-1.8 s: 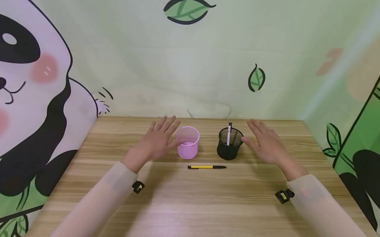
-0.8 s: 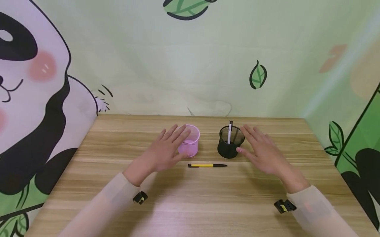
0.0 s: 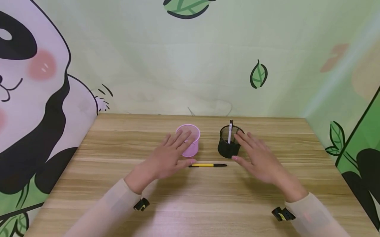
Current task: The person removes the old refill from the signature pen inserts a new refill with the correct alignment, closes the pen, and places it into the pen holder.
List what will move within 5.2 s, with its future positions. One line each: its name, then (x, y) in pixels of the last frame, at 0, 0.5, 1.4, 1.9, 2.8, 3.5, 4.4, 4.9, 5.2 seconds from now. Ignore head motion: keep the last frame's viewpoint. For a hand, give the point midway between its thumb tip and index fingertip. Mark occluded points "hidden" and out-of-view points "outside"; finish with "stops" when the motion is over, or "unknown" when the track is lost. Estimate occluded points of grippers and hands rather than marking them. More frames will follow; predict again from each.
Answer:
right hand: (228, 143) (224, 147) (219, 153) (217, 154) (213, 162) (215, 163) (213, 161) stops

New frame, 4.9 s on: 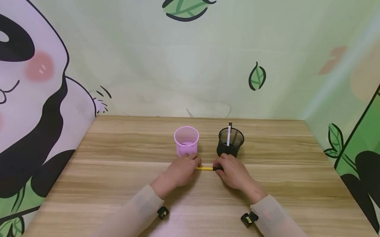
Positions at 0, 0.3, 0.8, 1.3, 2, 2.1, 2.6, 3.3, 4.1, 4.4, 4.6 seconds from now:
yellow and black pen: (207, 169) (207, 169) (207, 169) (207, 166) (208, 159) (208, 157) (209, 150) (208, 148) (208, 146) stops
left hand: (195, 164) (195, 164) (196, 164) (197, 163) (197, 157) (197, 155) (199, 149) (197, 147) stops
right hand: (211, 165) (211, 166) (211, 166) (212, 163) (213, 157) (213, 155) (214, 150) (215, 149) (218, 148) stops

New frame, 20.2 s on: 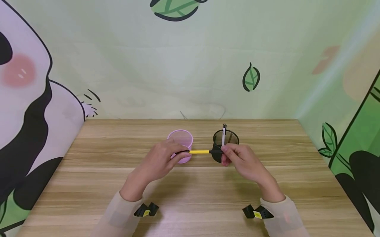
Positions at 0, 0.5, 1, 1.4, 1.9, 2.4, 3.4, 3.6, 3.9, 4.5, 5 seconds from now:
yellow and black pen: (202, 151) (202, 151) (201, 151) (201, 151) (201, 151) (201, 150) (196, 154) (195, 155) (193, 157) (191, 158) (191, 159)
left hand: (187, 153) (187, 153) (186, 152) (186, 152) (186, 152) (186, 153) (188, 156) (189, 156) (189, 157) (195, 156) (194, 157)
right hand: (218, 152) (217, 152) (216, 151) (216, 151) (216, 150) (216, 149) (210, 153) (209, 154) (207, 155) (205, 157) (205, 158)

